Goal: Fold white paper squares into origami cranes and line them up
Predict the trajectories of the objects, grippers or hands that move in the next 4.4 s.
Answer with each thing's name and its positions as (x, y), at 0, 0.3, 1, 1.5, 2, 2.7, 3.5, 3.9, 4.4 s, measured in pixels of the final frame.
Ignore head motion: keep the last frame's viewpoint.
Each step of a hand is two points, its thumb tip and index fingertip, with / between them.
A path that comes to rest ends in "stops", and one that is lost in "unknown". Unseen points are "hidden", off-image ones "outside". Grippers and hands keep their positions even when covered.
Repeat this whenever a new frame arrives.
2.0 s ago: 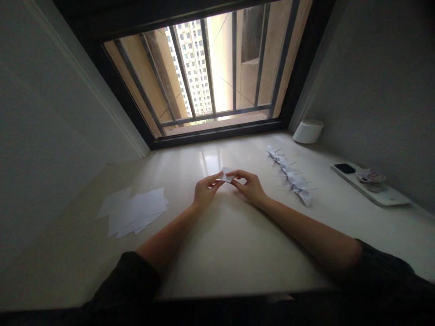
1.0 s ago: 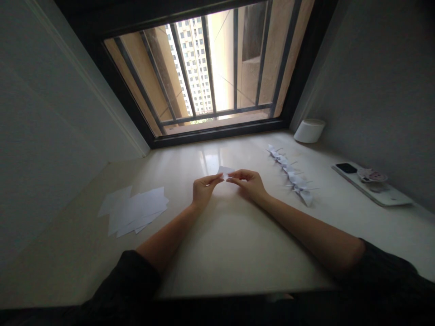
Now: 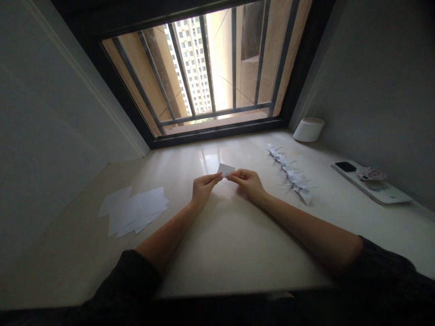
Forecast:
folded white paper: (226, 170) (226, 170) (225, 169) (224, 171) (223, 171) (225, 172) (229, 173) (227, 182) (219, 177)
left hand: (223, 178)/(221, 173) (223, 178)/(222, 173) (222, 178)/(220, 172) (225, 180)/(222, 169) (224, 179)/(223, 182) (223, 177)/(227, 180) (226, 179)/(227, 176) (224, 178)/(226, 178) (218, 175)/(214, 166)
right hand: (229, 178)/(230, 178) (229, 176)/(230, 175) (230, 176)/(232, 175) (230, 176)/(243, 178) (229, 178)/(243, 179) (231, 176)/(237, 175) (237, 171)/(236, 169) (230, 179)/(227, 179) (226, 184)/(225, 179)

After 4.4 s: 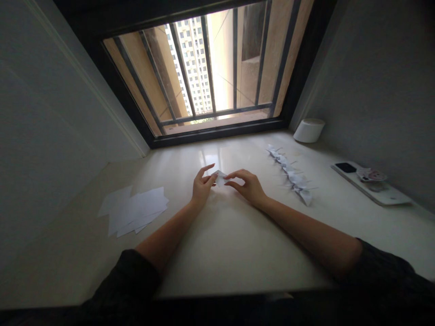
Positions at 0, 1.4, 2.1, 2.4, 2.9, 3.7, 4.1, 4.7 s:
left hand: (218, 175)/(214, 166) (222, 177)/(219, 178) (221, 177)/(217, 179) (222, 177)/(217, 179) (221, 177)/(212, 173) (225, 180)/(224, 174) (223, 178)/(221, 171) (227, 182)/(219, 169)

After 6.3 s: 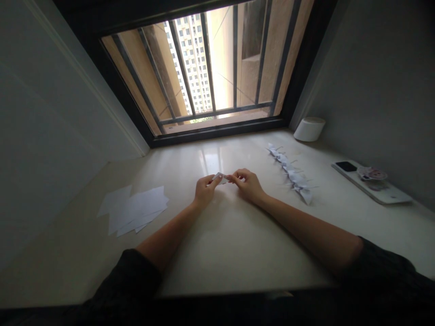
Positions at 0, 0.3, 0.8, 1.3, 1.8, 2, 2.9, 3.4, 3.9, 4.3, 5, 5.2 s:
folded white paper: (222, 178) (223, 178) (221, 178) (224, 177) (220, 177) (220, 177) (221, 174) (231, 182) (224, 176) stops
left hand: (222, 176)/(224, 183) (221, 175)/(224, 182) (217, 174)/(223, 183) (219, 174)/(226, 184) (216, 172)/(221, 181) (216, 171)/(222, 180) (226, 180)/(221, 168) (233, 188)/(231, 179) (227, 181)/(226, 175) (226, 181)/(225, 178) (224, 180)/(226, 175) (225, 181)/(226, 172)
right hand: (227, 176)/(230, 183) (228, 175)/(230, 183) (227, 180)/(227, 175) (229, 175)/(227, 175) (223, 187)/(223, 170) (227, 182)/(223, 181) (227, 183)/(228, 181) (235, 183)/(226, 172) (233, 175)/(231, 171) (235, 172)/(238, 171) (231, 179)/(229, 172) (231, 178)/(230, 172)

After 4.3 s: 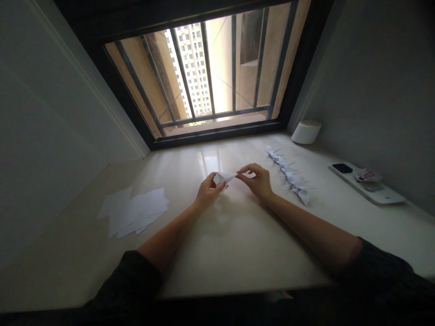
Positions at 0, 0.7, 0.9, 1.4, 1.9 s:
right hand: (235, 174)/(238, 173) (231, 181)/(230, 174) stops

